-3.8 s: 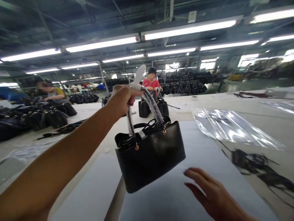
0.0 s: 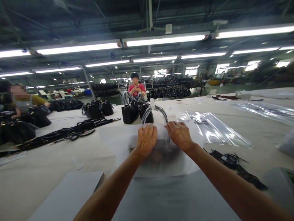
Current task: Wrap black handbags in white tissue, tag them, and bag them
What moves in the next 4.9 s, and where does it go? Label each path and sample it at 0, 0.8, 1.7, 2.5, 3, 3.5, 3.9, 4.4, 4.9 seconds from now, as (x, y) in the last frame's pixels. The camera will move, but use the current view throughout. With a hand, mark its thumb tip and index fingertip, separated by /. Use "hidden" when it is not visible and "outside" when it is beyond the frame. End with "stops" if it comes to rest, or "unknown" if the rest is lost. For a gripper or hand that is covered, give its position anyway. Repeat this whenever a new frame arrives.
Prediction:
black handbag with gold emblem: (156, 155) (155, 149) (158, 179) hidden hidden (163, 168) (159, 185) (158, 195) (157, 204)
white tissue sheet: (156, 150) (151, 154) (161, 181) (164, 166) (151, 150) (165, 167) (169, 183) (169, 187) (168, 190)
left hand: (155, 135)/(158, 132) (161, 137)/(155, 135) (163, 169)/(160, 163) unknown
right hand: (166, 126)/(168, 128) (160, 127)/(162, 122) (207, 163)/(203, 151) (187, 146)/(186, 147) (170, 140)/(170, 136) (164, 131)/(164, 132) (160, 154)/(157, 151) (166, 152)/(165, 148) (169, 182)/(151, 161)

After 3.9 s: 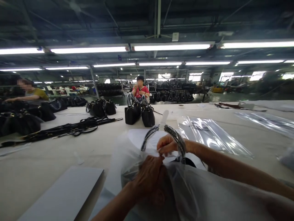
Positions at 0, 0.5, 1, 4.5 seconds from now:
black handbag with gold emblem: (158, 183) (157, 192) (156, 200) (161, 193)
white tissue sheet: (168, 184) (164, 190) (163, 197) (168, 189)
left hand: (162, 170)/(166, 162) (163, 166)/(161, 161) (162, 168)/(167, 165) (152, 190)/(160, 179)
right hand: (161, 154)/(159, 152) (166, 153)/(166, 149) (168, 180)/(153, 159) outside

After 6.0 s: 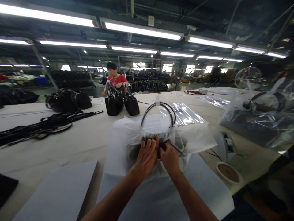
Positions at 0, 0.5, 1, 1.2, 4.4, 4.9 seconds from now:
black hang tag with cord: hidden hidden hidden hidden (202, 141) (214, 137)
left hand: (153, 150)/(157, 138) (155, 139)/(158, 137) (156, 141)/(158, 136) (157, 142)/(158, 138) unknown
right hand: (160, 148)/(157, 147) (159, 148)/(160, 147) (161, 157)/(158, 146) (166, 166)/(159, 151) (204, 143)/(205, 142) (222, 127)/(221, 127)

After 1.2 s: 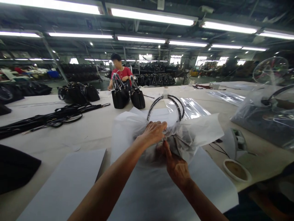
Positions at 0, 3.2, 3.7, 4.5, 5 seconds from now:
white tissue sheet: (164, 138) hidden (170, 140) (170, 140) (171, 143)
black hang tag with cord: hidden (210, 137) (225, 133) (195, 167) (170, 185)
right hand: (172, 158)/(165, 143) (213, 139)/(214, 139) (236, 123)/(234, 123) (197, 155)/(197, 158) (168, 145)/(170, 148)

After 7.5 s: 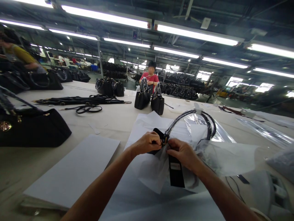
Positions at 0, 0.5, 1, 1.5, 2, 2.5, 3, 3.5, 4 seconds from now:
black hang tag with cord: (176, 170) (168, 163) (177, 167) (166, 153) (166, 152) (166, 151) (166, 149) (145, 166) (179, 196)
left hand: (161, 147)/(159, 149) (158, 169)/(157, 171) (158, 164)/(151, 165) (163, 175)/(160, 170) (165, 178)/(162, 170) (161, 169)/(162, 160) (162, 164)/(163, 158) (138, 178)/(138, 174) (175, 218)/(179, 210)
right hand: (168, 152)/(166, 147) (170, 157)/(175, 146) (176, 171)/(170, 167) (162, 156)/(161, 153) (162, 156)/(162, 153) (161, 167)/(162, 161) (165, 165)/(172, 158) (169, 154)/(170, 150) (179, 176)/(173, 170)

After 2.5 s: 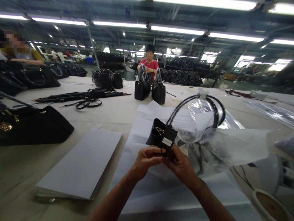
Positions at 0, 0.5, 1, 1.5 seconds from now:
black hang tag with cord: (168, 141) (168, 139) (146, 158) (183, 185)
left hand: (163, 160)/(163, 151) (164, 154)/(165, 148) (139, 170)/(139, 166) (179, 203)/(184, 197)
right hand: (163, 157)/(164, 151) (167, 155)/(174, 148) (171, 144)/(173, 140) (182, 167)/(176, 160)

